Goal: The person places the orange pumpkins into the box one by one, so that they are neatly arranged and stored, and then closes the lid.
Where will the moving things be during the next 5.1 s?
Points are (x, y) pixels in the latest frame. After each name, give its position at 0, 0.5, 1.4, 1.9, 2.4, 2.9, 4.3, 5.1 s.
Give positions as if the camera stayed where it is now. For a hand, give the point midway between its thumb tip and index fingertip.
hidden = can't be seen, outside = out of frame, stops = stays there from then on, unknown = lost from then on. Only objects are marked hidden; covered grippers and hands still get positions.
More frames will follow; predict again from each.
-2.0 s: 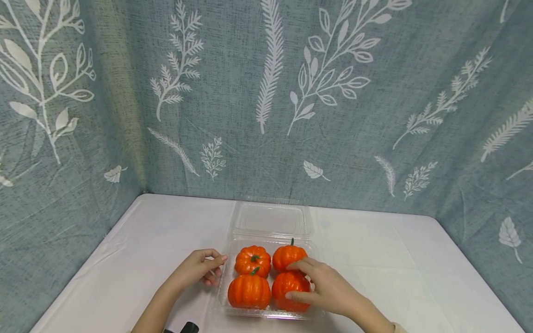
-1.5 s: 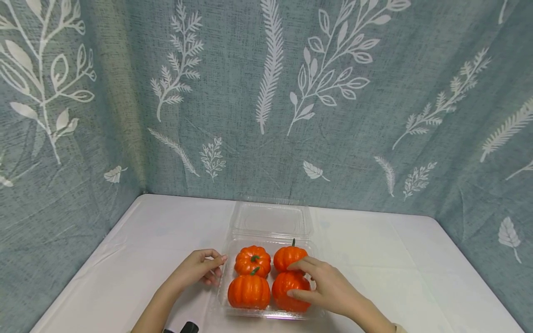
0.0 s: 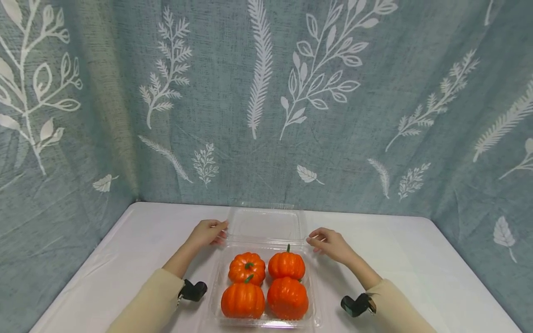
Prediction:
clear plastic box with hinged lid: (265, 268) (265, 268) (266, 255) (265, 263) (265, 277) (264, 282) stops
left hand: (218, 225) (218, 223) (214, 216) (210, 229) (207, 248) (205, 275) (193, 316) (195, 319)
right hand: (297, 236) (296, 234) (297, 230) (306, 229) (305, 250) (306, 277) (308, 302) (309, 316)

